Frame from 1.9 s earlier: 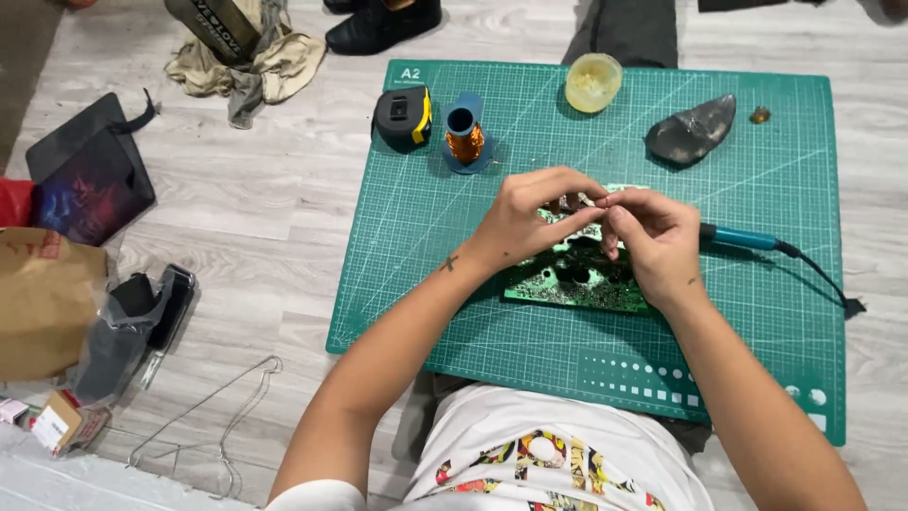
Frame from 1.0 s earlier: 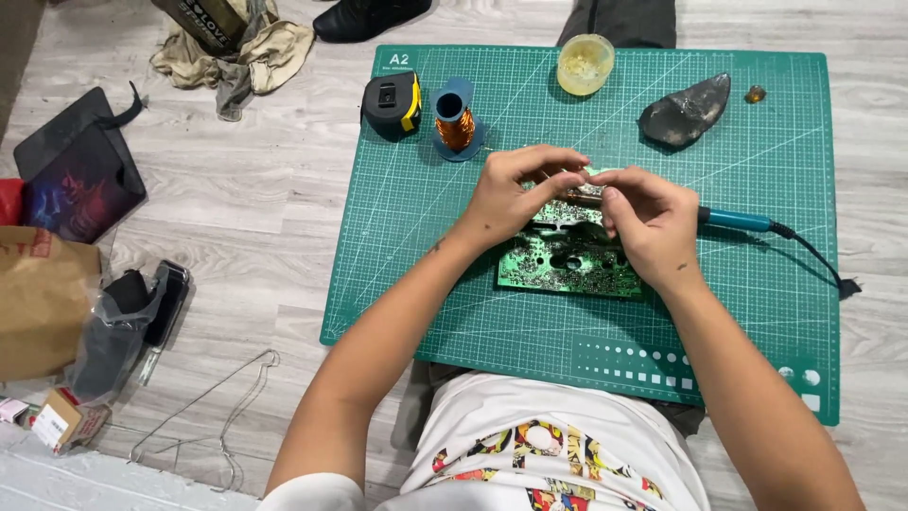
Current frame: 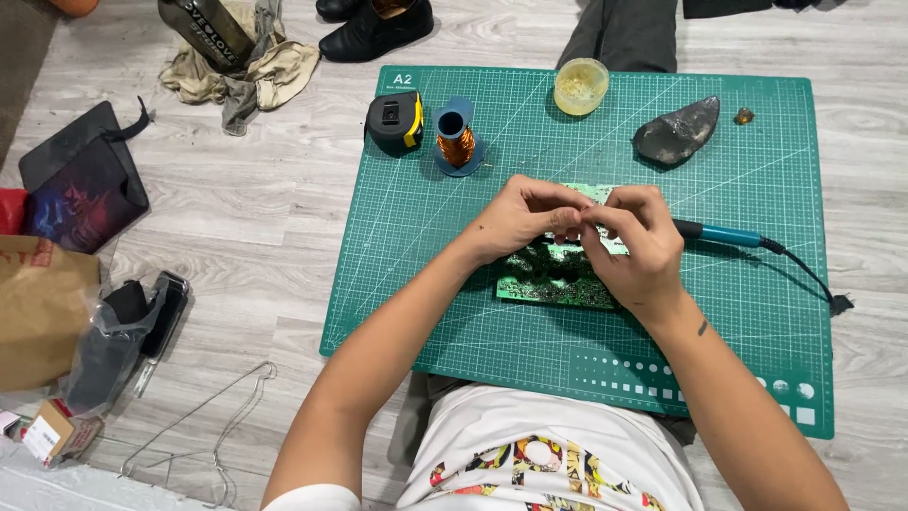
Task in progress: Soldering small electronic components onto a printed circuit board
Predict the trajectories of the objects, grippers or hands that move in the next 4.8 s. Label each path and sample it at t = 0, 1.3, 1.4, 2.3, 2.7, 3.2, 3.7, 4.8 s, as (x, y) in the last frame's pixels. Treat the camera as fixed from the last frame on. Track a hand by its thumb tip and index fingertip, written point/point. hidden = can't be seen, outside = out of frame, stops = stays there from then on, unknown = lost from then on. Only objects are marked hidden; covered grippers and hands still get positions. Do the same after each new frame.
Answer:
small electronic component with thin copper wire: (582, 217) (596, 210) (594, 209) (593, 214) (593, 223) (595, 226) (593, 222) (596, 232)
right hand: (590, 207)/(583, 211) (603, 208)/(597, 204) (600, 209)/(597, 205) (597, 216)/(597, 214) (600, 212)/(597, 215) (601, 220)/(599, 217) (601, 220)/(594, 219) (598, 226)/(602, 225)

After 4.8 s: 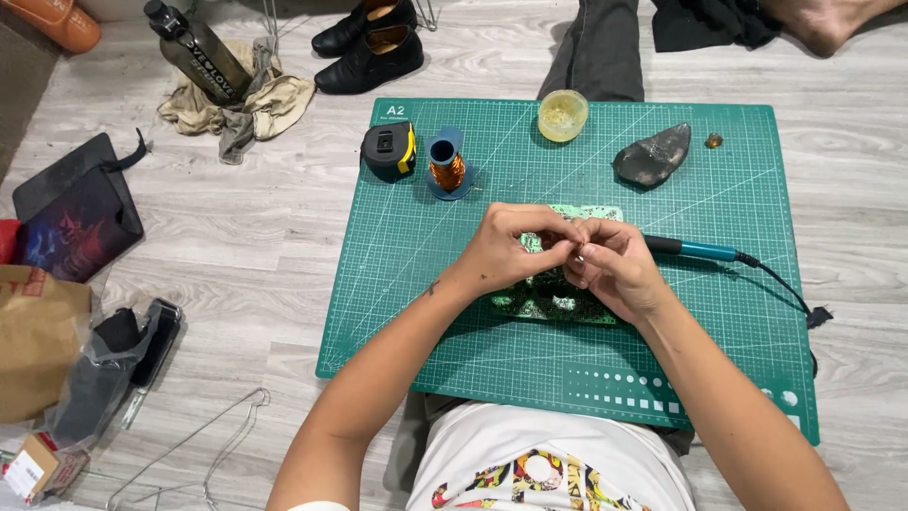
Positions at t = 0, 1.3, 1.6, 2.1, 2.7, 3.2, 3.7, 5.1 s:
small electronic component with thin copper wire: (579, 253) (582, 245) (582, 247) (581, 246) (579, 243) (578, 242) (573, 233) (569, 226)
left hand: (570, 241)/(581, 238) (575, 250)/(578, 233) (576, 249)/(576, 233) (575, 250)/(571, 235) (571, 246)/(569, 233) (572, 248)/(571, 233) (564, 239)/(567, 225) (562, 230)/(565, 209)
right hand: (581, 248)/(584, 247) (591, 242)/(579, 245) (591, 236)/(580, 241) (586, 238)/(579, 237) (587, 239)/(574, 237) (588, 240)/(575, 239) (578, 233)/(578, 216) (575, 233)/(577, 219)

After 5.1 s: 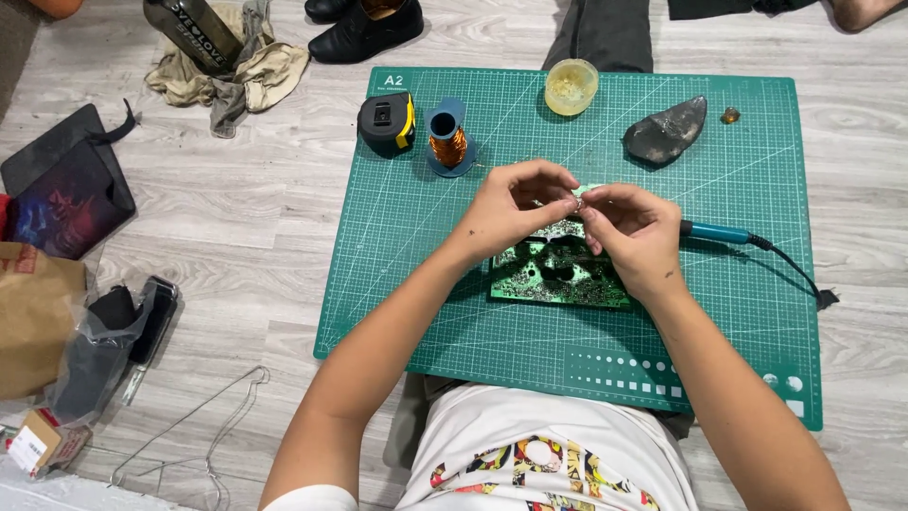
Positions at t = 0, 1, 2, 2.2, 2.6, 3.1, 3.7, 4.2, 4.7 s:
small electronic component with thin copper wire: (579, 203) (589, 203) (577, 218) (578, 217) (581, 221) (580, 211) stops
left hand: (571, 207)/(575, 185) (578, 207)/(582, 199) (567, 218)/(569, 218) (567, 221)/(569, 218) (575, 227)/(577, 227) (570, 219)/(574, 225) (579, 210)/(580, 214) (574, 199)/(578, 206) (574, 201)/(578, 206)
right hand: (585, 211)/(587, 196) (594, 200)/(595, 202) (585, 216)/(581, 220) (586, 219)/(582, 222) (586, 220)/(585, 224) (585, 215)/(584, 218) (590, 208)/(586, 210) (571, 213)/(580, 198) (582, 209)/(586, 199)

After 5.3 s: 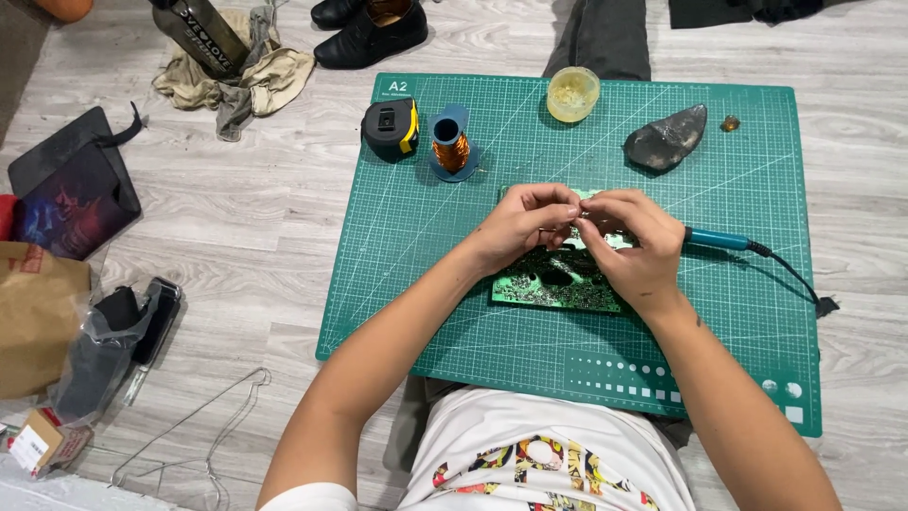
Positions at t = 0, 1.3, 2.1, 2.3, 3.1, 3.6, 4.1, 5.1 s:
left hand: (574, 208)/(580, 212) (568, 205)/(574, 201) (574, 211)/(571, 212) (575, 207)/(576, 207) (566, 225)/(575, 220) (570, 229)/(577, 224) (574, 226)/(578, 223) (577, 211)/(580, 206)

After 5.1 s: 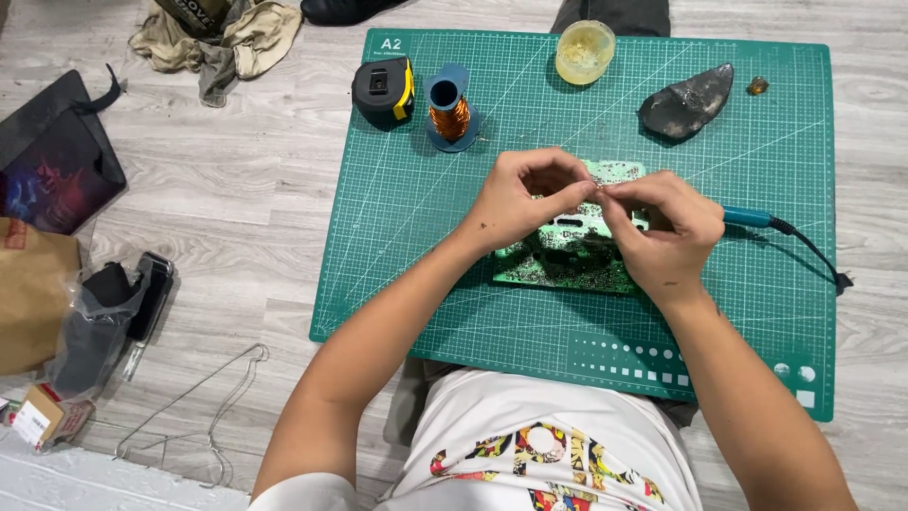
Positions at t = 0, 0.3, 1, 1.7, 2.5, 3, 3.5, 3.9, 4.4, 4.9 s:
small electronic component with thin copper wire: (597, 189) (590, 191) (592, 191) (594, 190) (603, 211) (607, 229) (606, 229) (605, 221) (604, 213) (604, 213)
left hand: (588, 188)/(591, 182) (584, 190)/(588, 182) (579, 193)/(587, 183) (582, 196)/(589, 184) (592, 208)/(595, 202) (594, 236)/(608, 210) (597, 240)/(614, 214) (594, 223)/(596, 219) stops
right hand: (603, 185)/(610, 191) (596, 189)/(601, 195) (596, 191)/(605, 193) (601, 189)/(609, 190) (612, 212)/(608, 227) (614, 214)/(607, 235) (611, 213)/(604, 233) (611, 213)/(609, 229) (606, 208)/(613, 203) (606, 205)/(613, 203)

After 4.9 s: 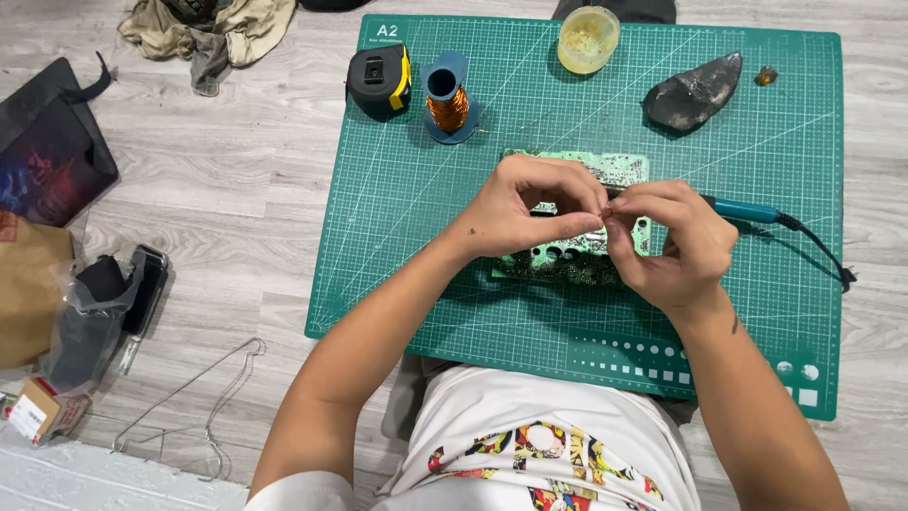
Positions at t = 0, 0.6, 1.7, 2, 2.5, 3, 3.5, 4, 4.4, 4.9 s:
left hand: (596, 223)/(600, 218) (599, 220)/(598, 217) (600, 221)/(601, 220) (599, 218)/(601, 217) (601, 222)/(603, 220) (598, 224)/(602, 222) (595, 216)/(598, 211) (591, 198)/(590, 203) (596, 206)/(597, 206) (597, 208)/(602, 204)
right hand: (606, 205)/(614, 202) (616, 203)/(615, 223) (613, 206)/(616, 225) (611, 203)/(614, 222) (612, 205)/(607, 221) (610, 208)/(614, 214) (622, 202)/(639, 202) (610, 203)/(620, 186) (614, 195)/(615, 186) (609, 186)/(613, 194)

